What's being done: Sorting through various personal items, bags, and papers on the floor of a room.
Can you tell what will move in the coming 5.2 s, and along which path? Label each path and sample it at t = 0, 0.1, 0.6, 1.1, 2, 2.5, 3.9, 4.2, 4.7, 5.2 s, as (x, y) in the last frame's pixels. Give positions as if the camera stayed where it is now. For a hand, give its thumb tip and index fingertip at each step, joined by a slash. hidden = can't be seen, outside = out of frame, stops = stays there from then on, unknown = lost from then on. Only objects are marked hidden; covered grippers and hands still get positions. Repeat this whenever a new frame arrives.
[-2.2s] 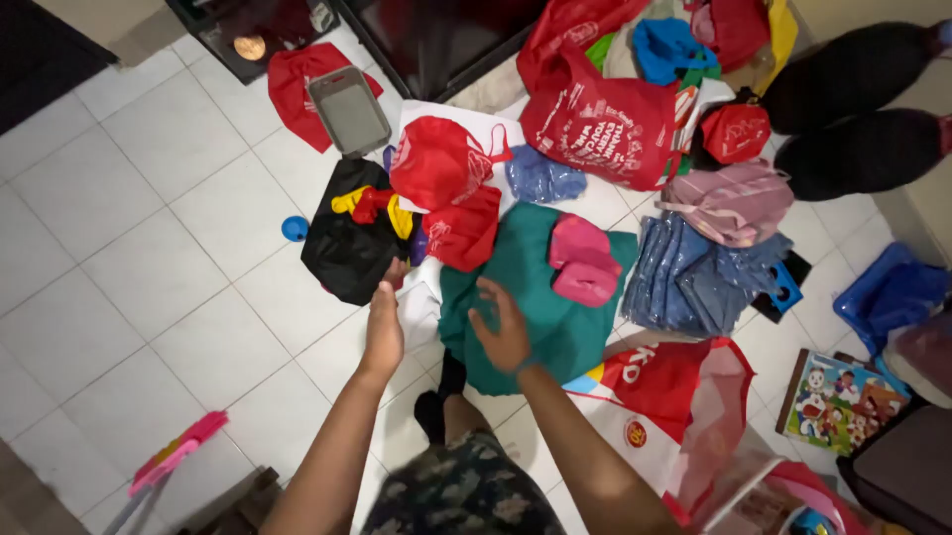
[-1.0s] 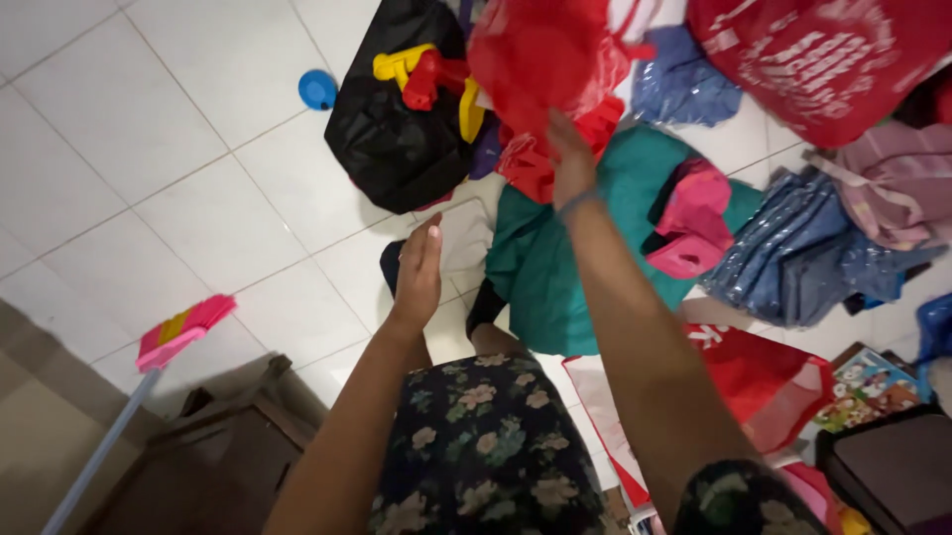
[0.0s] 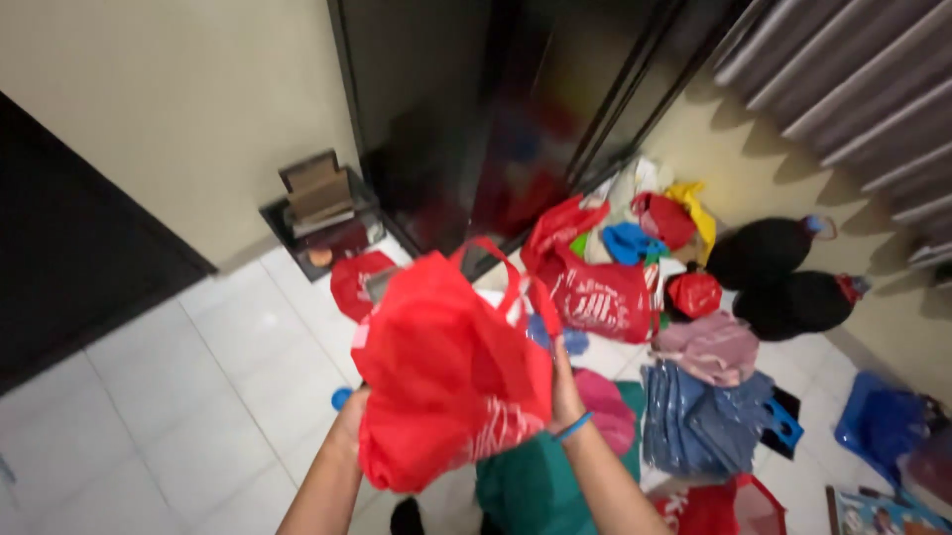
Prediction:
red Whopper tote bag: (443, 374) (443, 379) (441, 371) (462, 356) (417, 368) (443, 382) (465, 367) (505, 409) (632, 504) outside
left hand: (401, 375)/(420, 343) (386, 379)/(413, 358) (376, 324)/(366, 289) (406, 339)/(400, 324) (394, 295)/(392, 281) (413, 336)/(348, 310) (354, 299)/(388, 281) (458, 318)/(474, 303) (586, 418)/(579, 355) (648, 472)/(660, 440)
right hand: (556, 340)/(517, 332) (542, 330)/(502, 325) (482, 326)/(475, 326) (539, 298)/(535, 270) (475, 374)/(502, 294) (483, 311)/(489, 289) (630, 333)/(618, 326) (685, 447)/(646, 393) outside/(866, 527) outside

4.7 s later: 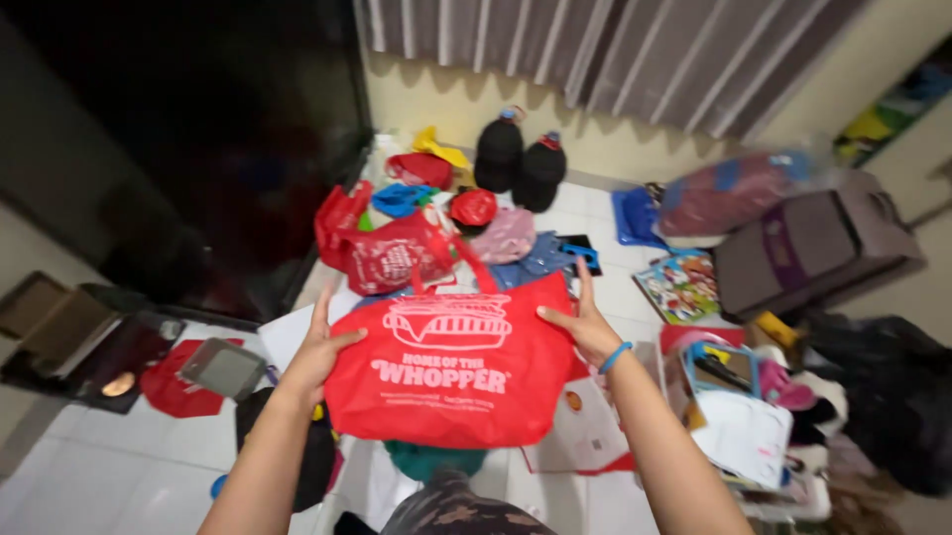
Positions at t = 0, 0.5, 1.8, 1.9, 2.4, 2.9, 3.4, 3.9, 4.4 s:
red Whopper tote bag: (449, 364) (519, 357) (679, 326) (698, 327) (733, 331) (728, 361) (641, 359) (630, 352) (629, 369)
large red and white shopping bag: (580, 428) (580, 428) (580, 428) (580, 428) (580, 428) (580, 428) (644, 351) (655, 360) (651, 357)
left hand: (363, 331)/(339, 293) (442, 334)/(439, 308) (688, 297)/(688, 289) (702, 293)/(701, 286) (713, 289)/(703, 277) (664, 390)/(653, 384) (639, 367)/(625, 353) (628, 383)/(617, 363) (636, 386)/(631, 366)
right hand: (542, 311)/(573, 261) (630, 347)/(631, 336) (842, 302)/(757, 292) (842, 327)/(751, 308) (782, 328)/(780, 307) (758, 380)/(763, 360) (676, 387)/(673, 364) (645, 362)/(643, 358) (651, 395)/(655, 389)

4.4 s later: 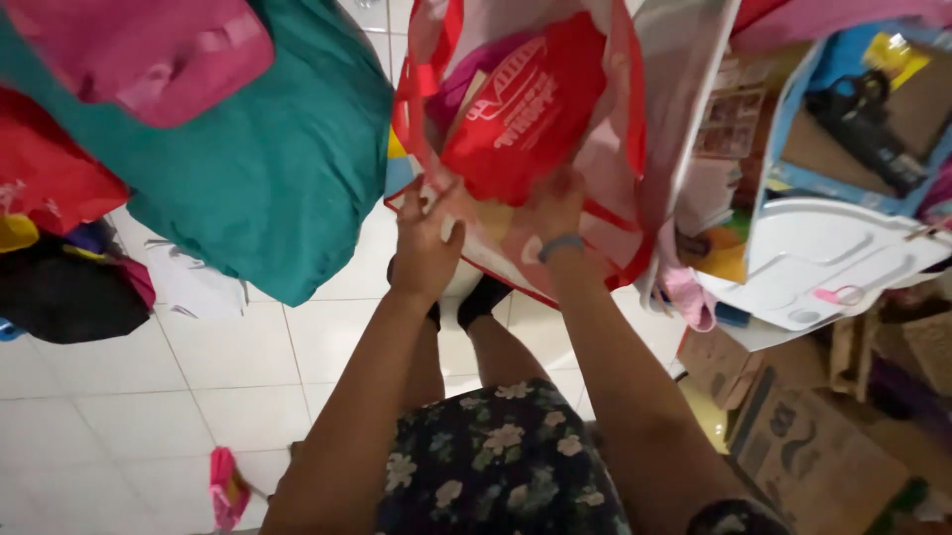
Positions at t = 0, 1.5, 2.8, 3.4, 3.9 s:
red Whopper tote bag: (524, 111) (463, 205) stops
red Whopper tote bag: (52, 171) (52, 171) (52, 171) (96, 133) outside
large red and white shopping bag: (518, 156) (471, 183) stops
left hand: (458, 227)/(456, 179) outside outside outside outside
right hand: (539, 182)/(557, 166) (129, 316)/(127, 289) (143, 223)/(130, 199) (103, 167)/(107, 164) outside

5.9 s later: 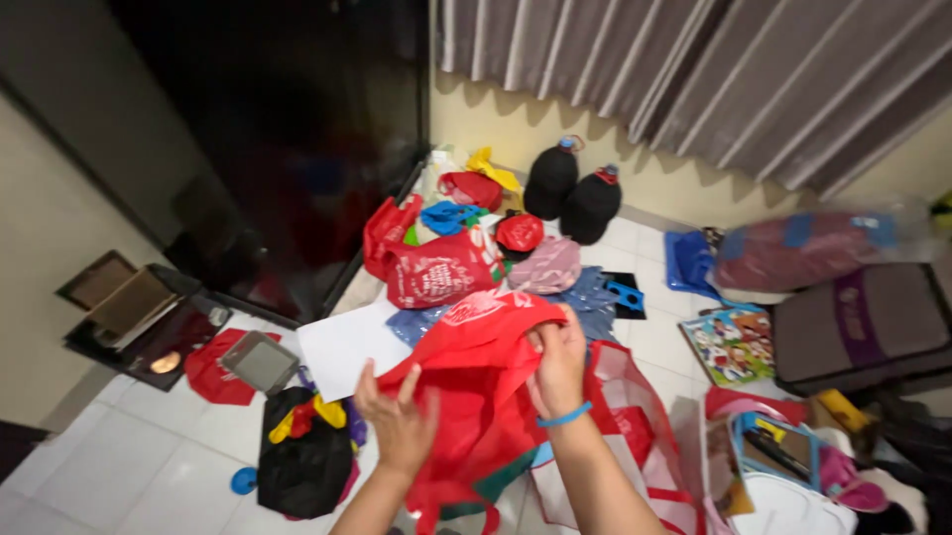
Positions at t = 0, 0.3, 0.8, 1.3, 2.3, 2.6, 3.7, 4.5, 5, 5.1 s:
red Whopper tote bag: (473, 389) (591, 359) (621, 368) (638, 406) (744, 394) (749, 385) (620, 370) (631, 379) (641, 375) (673, 361)
left hand: (435, 392)/(406, 369) (511, 400)/(498, 372) (496, 363)/(524, 355) (477, 347)/(520, 334) (537, 330)/(516, 304) (609, 351)/(596, 338) (514, 324)/(514, 317) (515, 314)/(518, 314) (531, 299)/(532, 297) (542, 305)/(544, 302)
right hand: (539, 314)/(542, 314) (614, 316)/(617, 306) (556, 444)/(536, 413) (622, 398)/(613, 335) (694, 332)/(708, 339) (666, 330)/(682, 339) unknown

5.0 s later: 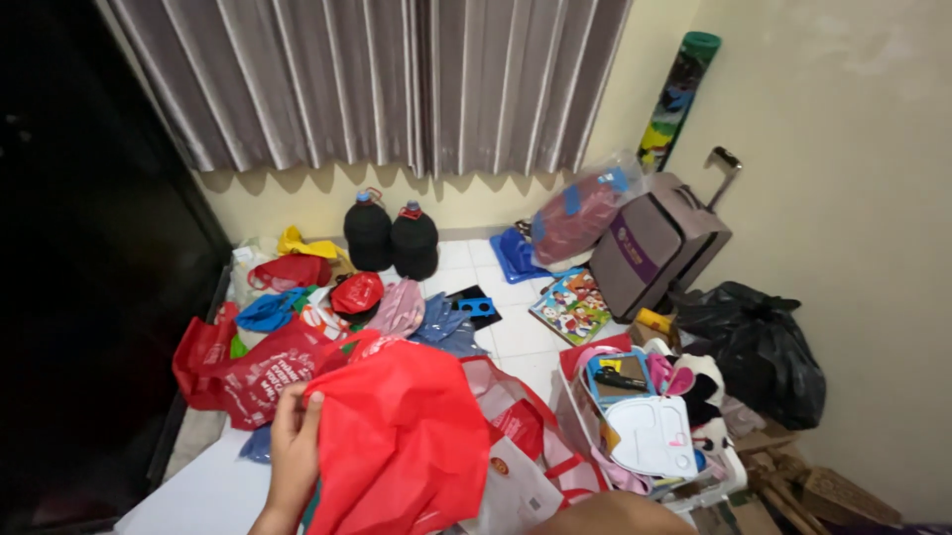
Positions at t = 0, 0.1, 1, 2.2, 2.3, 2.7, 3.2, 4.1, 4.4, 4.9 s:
red Whopper tote bag: (394, 438) (408, 414) (469, 445) (535, 424) (536, 426) (534, 433) (531, 421) (545, 465) (532, 471) (566, 473)
left hand: (316, 394)/(320, 391) (325, 397)/(329, 392) (405, 432)/(400, 425) (468, 436)/(454, 366) (485, 446)/(452, 365) (487, 459)/(451, 381) (437, 388)/(449, 368) (482, 432)/(492, 438) (491, 430)/(497, 436) (491, 484)/(493, 463)
right hand: outside (331, 489)/(335, 462) (511, 370)/(520, 373) (604, 387)/(600, 375) (602, 384)/(597, 375) (595, 382)/(593, 368) (632, 396)/(622, 365) (591, 496)/(556, 392) (551, 474)/(546, 460) (582, 473)/(579, 469)

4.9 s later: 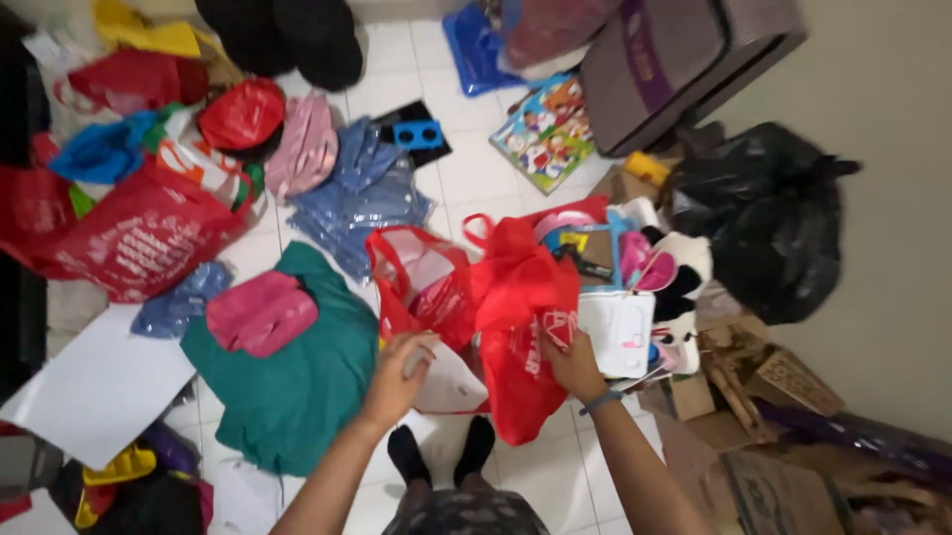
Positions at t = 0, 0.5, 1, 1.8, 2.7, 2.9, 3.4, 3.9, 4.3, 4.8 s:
red Whopper tote bag: (524, 324) (487, 317) (450, 293) (433, 265) (460, 298) stops
large red and white shopping bag: (431, 327) (431, 327) (404, 262) (428, 273) (456, 327) stops
left hand: (427, 353)/(430, 332) (441, 338)/(435, 321) (403, 323)/(393, 298) (401, 336)/(392, 310) (402, 335)/(385, 328) (377, 350)/(372, 340) (251, 464)/(265, 421) outside outside outside
right hand: (538, 334)/(536, 327) (503, 324)/(504, 319) (455, 294)/(455, 291) (435, 283)/(451, 263) (452, 326)/(450, 308) (447, 337)/(445, 312) (361, 417)/(357, 370) outside outside outside

